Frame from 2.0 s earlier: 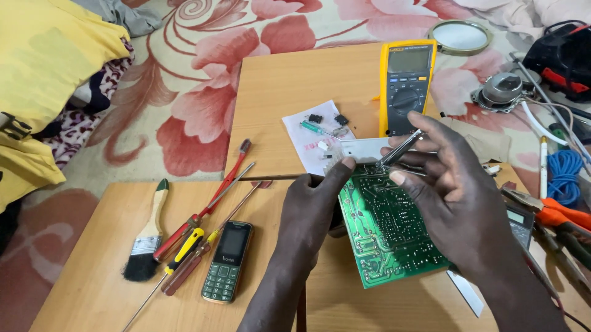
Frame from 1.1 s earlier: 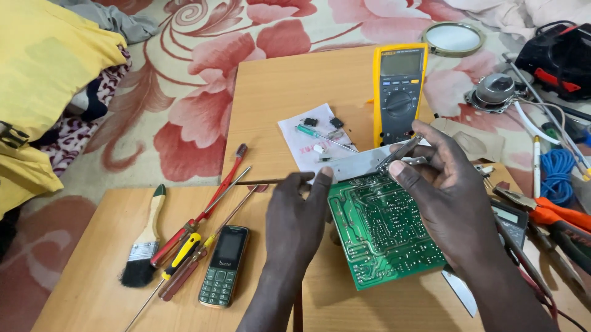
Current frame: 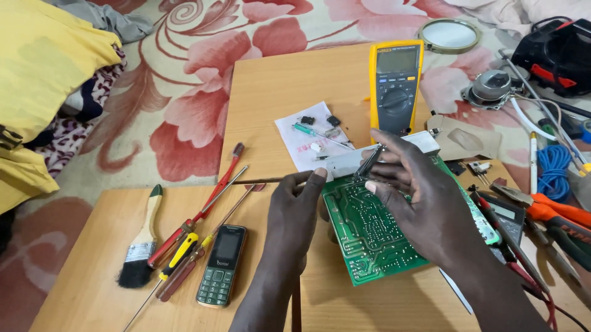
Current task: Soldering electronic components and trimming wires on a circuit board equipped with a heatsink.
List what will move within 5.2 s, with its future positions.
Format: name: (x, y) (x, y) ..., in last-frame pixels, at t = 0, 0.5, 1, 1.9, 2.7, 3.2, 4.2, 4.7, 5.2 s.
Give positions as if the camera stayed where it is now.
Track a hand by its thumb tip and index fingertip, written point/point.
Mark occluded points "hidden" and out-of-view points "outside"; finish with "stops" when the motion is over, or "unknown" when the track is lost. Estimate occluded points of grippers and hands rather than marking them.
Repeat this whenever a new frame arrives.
metal nail clipper: (368, 165) (367, 165) (369, 164) (375, 166) (428, 150) (410, 154) (417, 163) stops
left hand: (321, 169)/(322, 176) (330, 171)/(325, 202) (336, 179)/(332, 190) (340, 183)/(340, 177) (341, 188)/(339, 177) stops
right hand: (372, 186)/(377, 133) (371, 188)/(376, 134) (374, 188)/(377, 133) (373, 192)/(383, 133) (423, 167)/(441, 116) (405, 179)/(420, 124) (439, 156)/(403, 129) stops

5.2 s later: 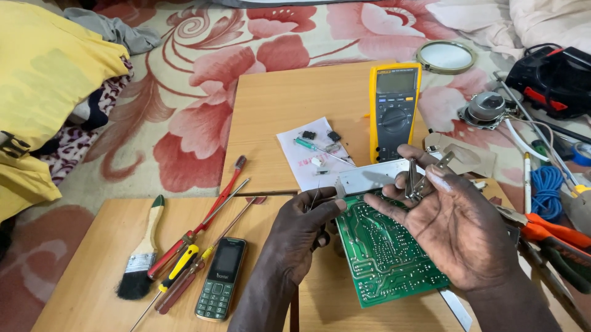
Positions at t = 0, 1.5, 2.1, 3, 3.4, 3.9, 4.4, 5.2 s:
metal nail clipper: (415, 182) (380, 188) (406, 179) (401, 197) (406, 200) (400, 197) (435, 174) (395, 187)
right hand: (438, 174)/(403, 150) (379, 213)/(381, 160) (406, 202)/(416, 149) (385, 198)/(384, 194) (388, 201)/(384, 197) (390, 207)/(389, 205) (422, 195)/(432, 152) (390, 214)/(398, 175)

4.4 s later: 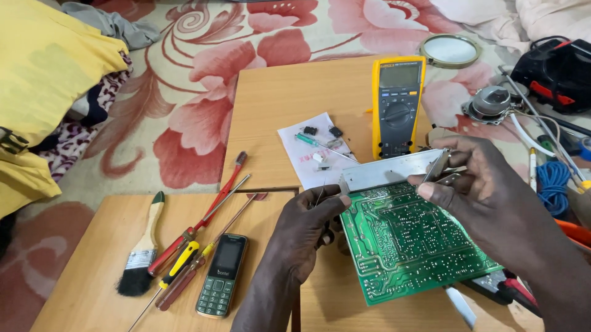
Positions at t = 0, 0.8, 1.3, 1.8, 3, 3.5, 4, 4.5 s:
metal nail clipper: (438, 170) (397, 183) (388, 184) (424, 175) (405, 191) (418, 185) (405, 197) (406, 198)
right hand: (424, 191)/(434, 147) (392, 211)/(400, 171) (387, 204)/(387, 166) (417, 201)/(429, 151) (398, 216)/(396, 163) (417, 214)/(415, 162) (405, 222)/(404, 186) (400, 219)/(399, 200)

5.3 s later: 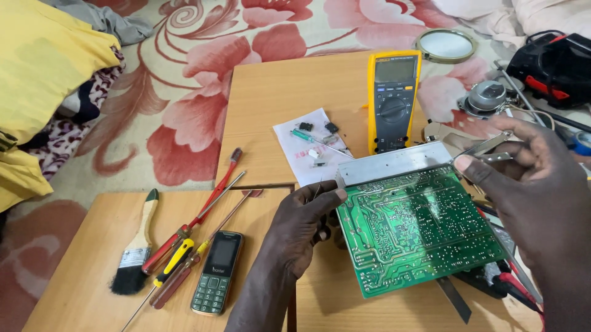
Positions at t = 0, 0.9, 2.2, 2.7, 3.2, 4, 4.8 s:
green circuit board with heatsink: (412, 220) (412, 220) (423, 151) (419, 151) (409, 210) (401, 213) (395, 213)
metal nail clipper: (480, 152) (483, 157) (534, 146) (530, 139) (476, 158) (465, 155) (427, 176)
left hand: (344, 195)/(342, 185) (345, 194)/(341, 185) (367, 209)/(324, 138) (353, 204)/(310, 131) (339, 184)/(330, 159) (333, 183)/(328, 173) (350, 196)/(326, 175)
right hand: (463, 166)/(492, 123) (468, 151)/(481, 147) (552, 136)/(531, 114) (552, 132)/(531, 106) (474, 146)/(475, 146) (456, 154)/(468, 122) (393, 188)/(398, 156)

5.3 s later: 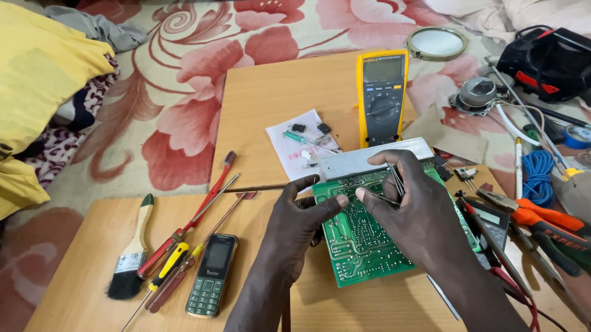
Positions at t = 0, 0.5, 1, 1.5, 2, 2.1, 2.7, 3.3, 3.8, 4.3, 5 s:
metal nail clipper: (394, 183) (393, 182) (415, 171) (400, 200) (399, 203) (407, 196) (399, 202) (394, 205) (400, 192) (401, 190) (422, 183)
left hand: (343, 199)/(323, 178) (344, 199)/(322, 177) (346, 197)/(323, 176) (355, 194)/(312, 178) (354, 193)/(318, 181) (351, 196)/(322, 180) (356, 198)/(317, 183) (353, 197)/(321, 186) (347, 193)/(336, 184) (354, 196)/(326, 184) (346, 198)/(328, 174)
right hand: (361, 195)/(374, 166) (362, 197)/(369, 165) (382, 182)/(386, 153) (382, 196)/(364, 195) (382, 200)/(364, 191) (385, 193)/(367, 183) (377, 205)/(365, 196) (377, 207)/(365, 197) (376, 194)/(370, 188) (378, 193)/(372, 187) (400, 174)/(381, 172)

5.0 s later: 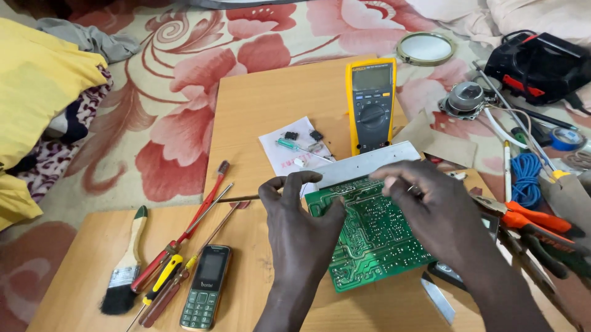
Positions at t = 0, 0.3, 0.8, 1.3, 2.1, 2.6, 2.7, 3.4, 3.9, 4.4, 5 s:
metal nail clipper: (413, 190) (389, 205) (387, 207) (458, 167) hidden hidden hidden hidden hidden hidden hidden
green and black handled pliers: (541, 248) (541, 248) (541, 248) (541, 248) (541, 248) (538, 237) (539, 234) (418, 205) (385, 215) (372, 205) (439, 156)
left hand: (340, 205)/(321, 182) (345, 203)/(310, 183) (345, 199)/(310, 184) (336, 187)/(314, 187) (335, 192)/(323, 185) (334, 191)/(323, 182) (335, 191)/(324, 182) (352, 204)/(356, 192) (353, 215)/(355, 190) (352, 200)/(341, 179) (310, 183)/(300, 219)
right hand: (392, 181)/(373, 179) (369, 205)/(361, 198) (368, 204)/(362, 200) (435, 169)/(435, 154) (515, 191)/(516, 196) (522, 230)/(525, 250) (526, 214)/(535, 246) (435, 162)/(410, 181) (403, 170)/(380, 188) (376, 235)/(370, 171) (438, 165)/(427, 178)

